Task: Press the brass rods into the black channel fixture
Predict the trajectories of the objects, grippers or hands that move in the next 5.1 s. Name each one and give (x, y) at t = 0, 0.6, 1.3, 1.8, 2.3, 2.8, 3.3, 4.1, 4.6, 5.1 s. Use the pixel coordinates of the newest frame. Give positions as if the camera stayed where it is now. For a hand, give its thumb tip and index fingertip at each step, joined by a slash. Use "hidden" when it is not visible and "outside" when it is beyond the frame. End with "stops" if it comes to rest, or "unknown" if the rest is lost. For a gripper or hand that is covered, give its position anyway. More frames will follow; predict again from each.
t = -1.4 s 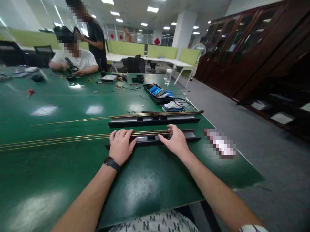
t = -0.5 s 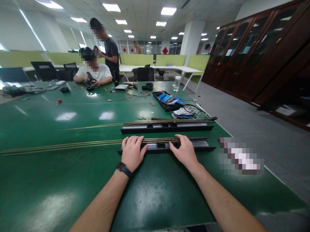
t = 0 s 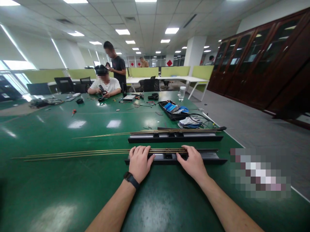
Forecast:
right hand: (179, 153)/(181, 147) (179, 153)/(182, 147) (180, 153)/(182, 147) (180, 154)/(182, 148) (180, 155)/(183, 147) (186, 153)/(188, 147) (189, 154)/(187, 151) stops

